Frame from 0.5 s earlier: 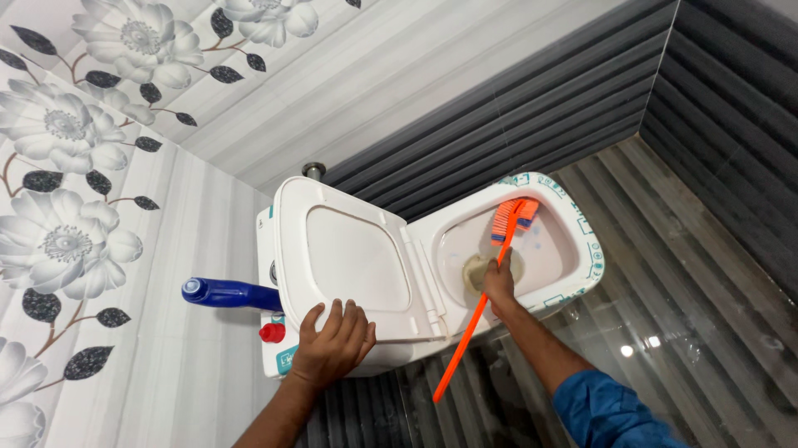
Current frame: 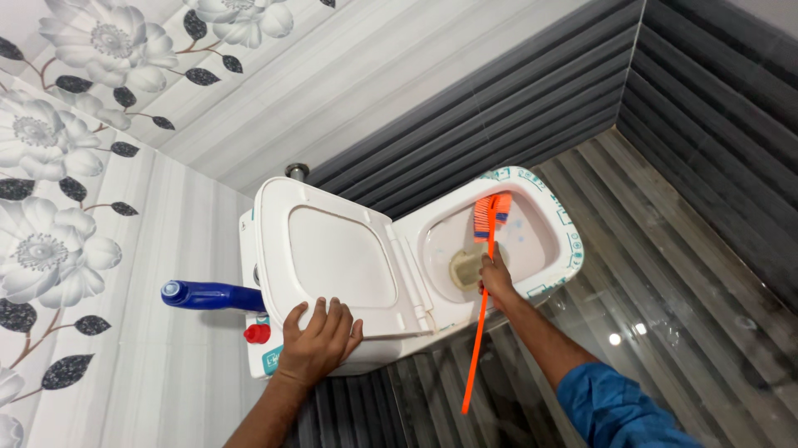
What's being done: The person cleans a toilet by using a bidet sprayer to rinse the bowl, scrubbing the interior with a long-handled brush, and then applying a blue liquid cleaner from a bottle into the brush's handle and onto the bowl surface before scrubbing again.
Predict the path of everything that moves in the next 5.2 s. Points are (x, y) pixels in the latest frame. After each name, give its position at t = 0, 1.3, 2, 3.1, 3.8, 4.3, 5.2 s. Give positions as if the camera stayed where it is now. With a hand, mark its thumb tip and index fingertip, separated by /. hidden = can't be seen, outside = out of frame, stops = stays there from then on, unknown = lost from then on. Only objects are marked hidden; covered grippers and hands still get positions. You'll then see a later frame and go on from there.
orange long-handled toilet brush: (485, 292) (483, 319) (464, 303) (488, 298) (491, 298) (497, 286) (502, 293)
left hand: (356, 319)/(340, 309) (371, 323)/(363, 306) (475, 288)/(461, 288) (506, 263)/(492, 259) (511, 267)/(501, 252) (512, 254)/(498, 235) (516, 271)/(506, 240)
right hand: (485, 259)/(496, 245) (478, 288)/(480, 257) (506, 301)/(516, 259) (519, 273)/(529, 276) (521, 270)/(524, 265) (520, 269)/(523, 266) (515, 275)/(521, 265)

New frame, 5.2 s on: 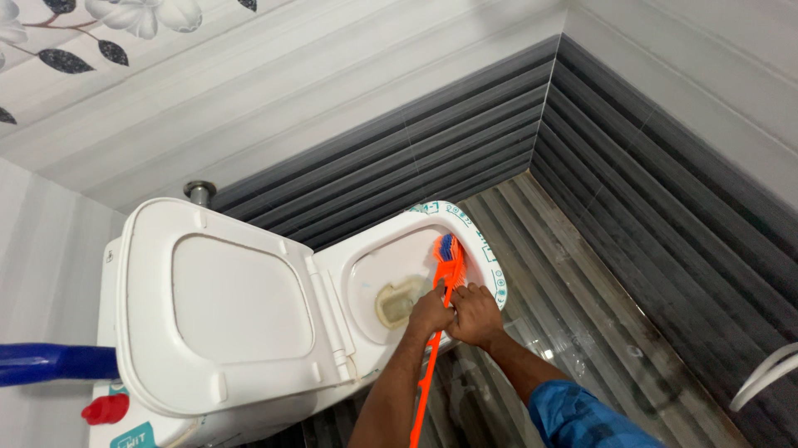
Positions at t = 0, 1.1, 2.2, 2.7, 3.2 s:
orange long-handled toilet brush: (436, 336) (431, 326) (420, 323) (433, 332) (421, 333)
left hand: (450, 311)/(441, 278) (441, 304)/(433, 267) (434, 310)/(435, 281) (449, 297)/(438, 269) (445, 307)/(445, 275)

